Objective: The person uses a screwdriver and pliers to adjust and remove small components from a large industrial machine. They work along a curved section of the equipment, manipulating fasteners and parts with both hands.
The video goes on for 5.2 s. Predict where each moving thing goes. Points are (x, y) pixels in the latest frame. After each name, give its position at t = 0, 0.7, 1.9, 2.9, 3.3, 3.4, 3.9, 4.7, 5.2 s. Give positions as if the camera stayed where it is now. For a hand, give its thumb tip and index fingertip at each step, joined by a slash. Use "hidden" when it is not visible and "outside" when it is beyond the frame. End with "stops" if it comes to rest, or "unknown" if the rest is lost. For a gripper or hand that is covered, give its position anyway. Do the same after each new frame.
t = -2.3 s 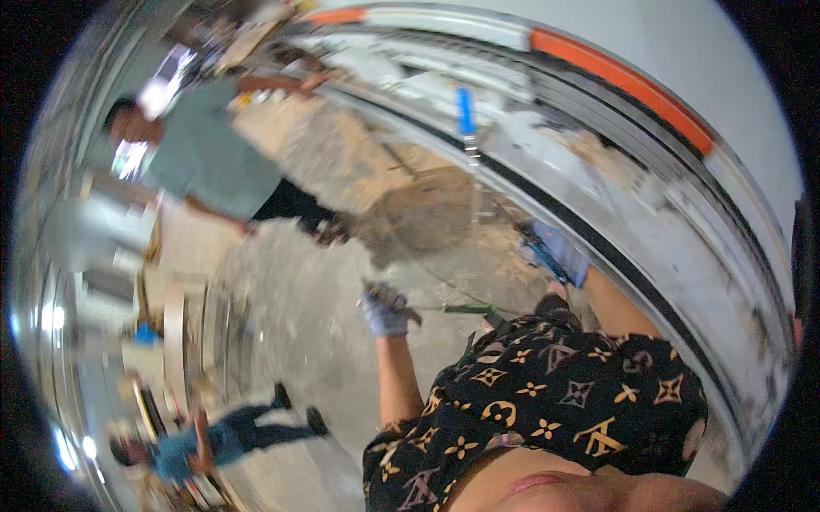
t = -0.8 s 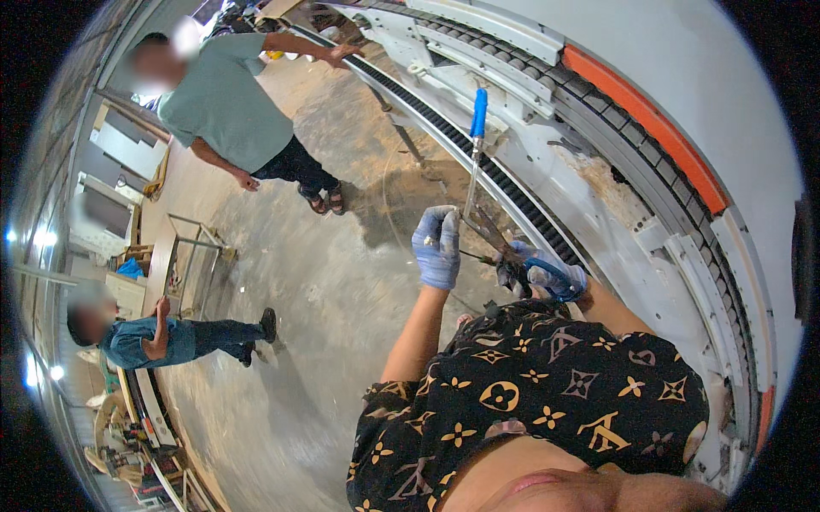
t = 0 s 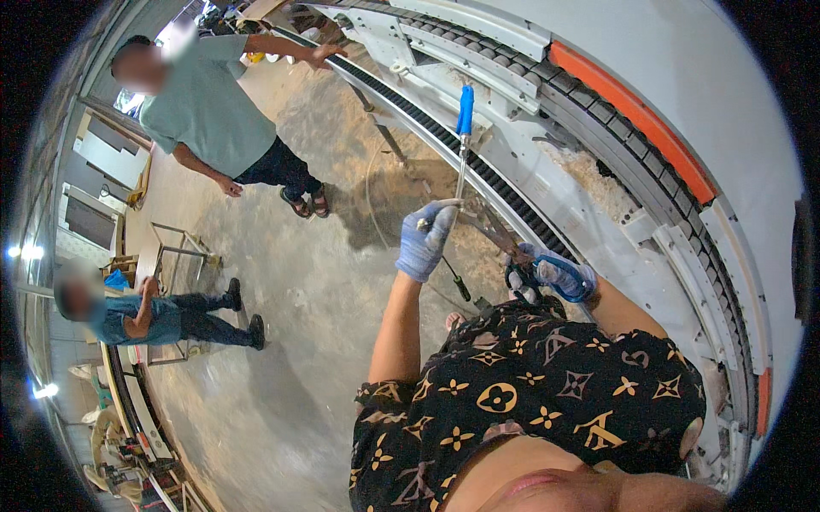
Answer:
large scissors with blue-green handles: (515, 251) (513, 269) (513, 209) (509, 222) (552, 190) (531, 217) (506, 210) (515, 204) (539, 198)
screwdriver with green and black handle: (454, 275) (434, 227) (498, 287) (504, 278) (489, 284) (491, 280) (498, 277) (480, 268) (451, 242)
left hand: (448, 208)/(454, 205) (352, 188)/(372, 191) (452, 203)/(468, 193) (461, 208)/(470, 187) (449, 220)/(459, 199) (452, 214)/(463, 194) (464, 213)/(473, 204) (477, 214)/(460, 185) (384, 189)/(401, 191)
right hand: (543, 266)/(506, 261) (530, 278)/(502, 274) (519, 236)/(523, 197) (513, 210)/(495, 212) (553, 180)/(540, 181) (531, 203)/(526, 189) (507, 237)/(514, 196) (515, 228)/(523, 189) (541, 217)/(548, 186)

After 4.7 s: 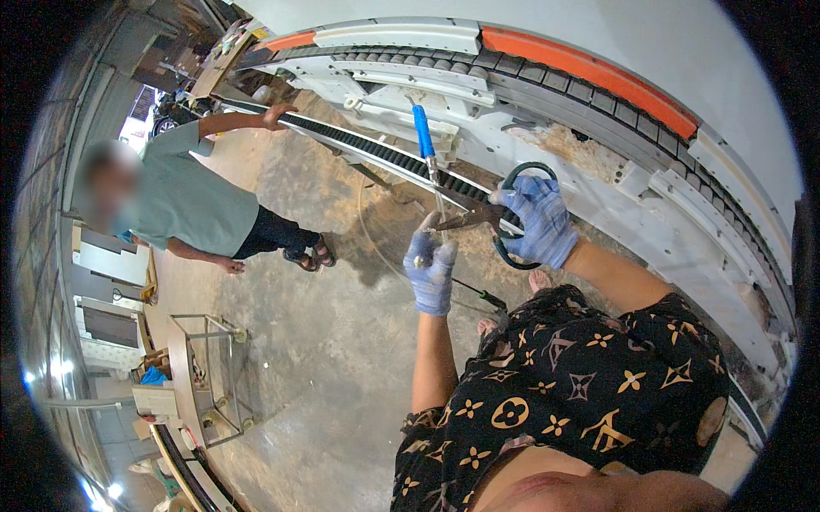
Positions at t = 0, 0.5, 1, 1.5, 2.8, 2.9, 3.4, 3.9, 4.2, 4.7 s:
large scissors with blue-green handles: (493, 215) (516, 201) (505, 211) (489, 196) (510, 197) (509, 199) (511, 221) (511, 242) (496, 241) (488, 237)
screwdriver with green and black handle: (477, 291) (447, 268) (454, 264) (483, 266) (455, 265) (460, 267) (455, 282) (485, 285) (472, 275) (464, 256)
left hand: (457, 240)/(434, 215) (367, 239)/(384, 234) (437, 227)/(434, 220) (468, 234)/(466, 230) (417, 214)/(414, 209) (431, 213)/(427, 207) (408, 232)/(412, 234) (493, 291)/(499, 288) (477, 284)/(487, 280) (466, 266)/(460, 253)
right hand: (502, 238)/(496, 199) (525, 218)/(520, 186) (515, 230)/(510, 196) (498, 222)/(499, 181) (527, 217)/(520, 184) (526, 220)/(518, 188) (529, 238)/(522, 206) (520, 226)/(504, 234) (506, 248)/(493, 236) (479, 262)/(477, 222)

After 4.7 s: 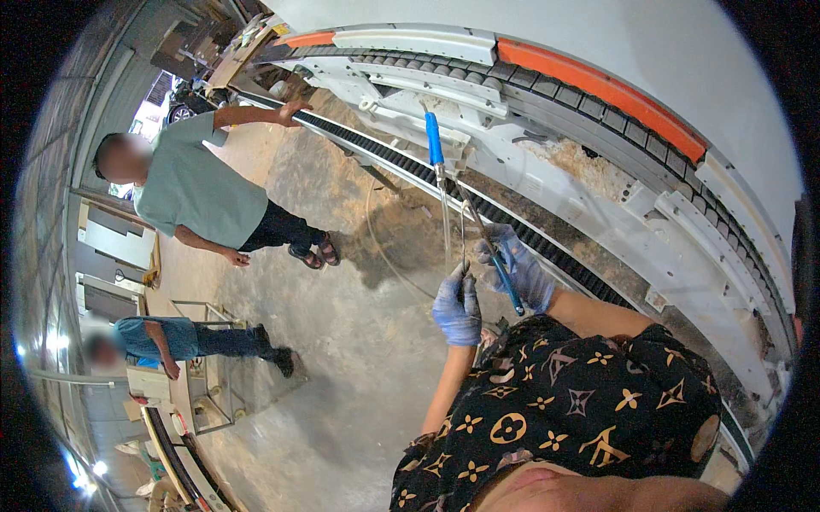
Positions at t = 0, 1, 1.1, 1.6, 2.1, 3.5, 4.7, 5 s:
large scissors with blue-green handles: (491, 250) (484, 231) (482, 227) (500, 218) (493, 223) (483, 210) (493, 224) (483, 236)
screwdriver with green and black handle: (465, 266) (463, 261) (463, 259) (469, 281) (445, 253) (477, 235) (452, 262) (424, 291)
left hand: (467, 277)/(462, 263) (459, 267)/(459, 257) (461, 268)/(465, 259) (458, 286)/(469, 280) (442, 265)/(449, 262) (478, 254)/(487, 250) (433, 268)/(446, 272) (413, 255)/(410, 242)
right hand: (480, 273)/(481, 233) (488, 246)/(471, 228) (486, 249)/(472, 229) (493, 230)/(491, 196) (523, 204)/(485, 233) (476, 221)/(472, 197) (508, 203)/(469, 244) (521, 234)/(463, 250)

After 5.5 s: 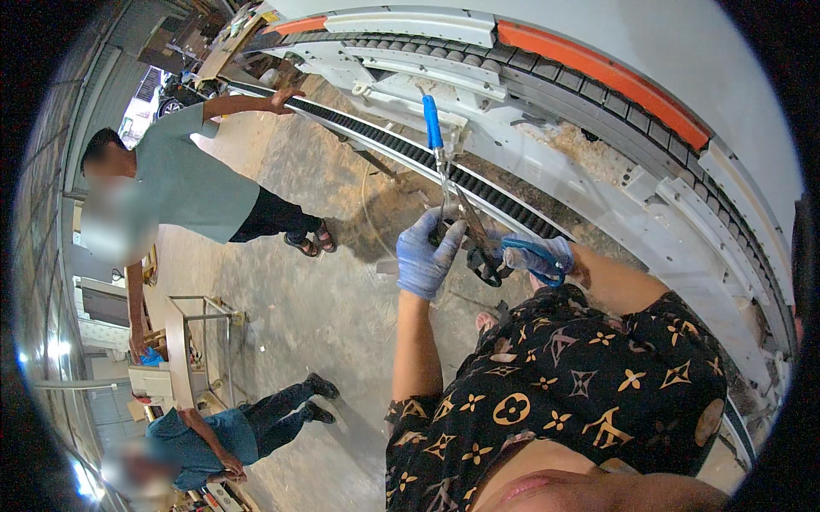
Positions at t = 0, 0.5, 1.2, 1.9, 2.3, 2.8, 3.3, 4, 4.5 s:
large scissors with blue-green handles: (483, 239) (485, 250) (491, 253) (487, 252) (488, 243) (495, 247) (567, 176) (611, 166) hidden
screwdriver with green and black handle: (442, 227) (397, 254) (398, 260) (434, 239) (435, 222) (442, 238) (384, 264) (435, 322) (449, 336)
left hand: (460, 225)/(451, 211) (376, 219)/(383, 213) (371, 225)/(388, 218) (448, 227)/(447, 229) (442, 229)/(443, 221) (441, 236)/(443, 232) (375, 250)/(390, 252) (424, 290)/(424, 281) (441, 304)/(444, 281)
right hand: (499, 258)/(468, 248) (499, 256)/(473, 257) (505, 260)/(474, 257) (487, 263)/(481, 262) (495, 269)/(486, 260) (506, 278)/(497, 242) (561, 190)/(566, 179) (566, 193)/(569, 181) (447, 293)/(437, 276)

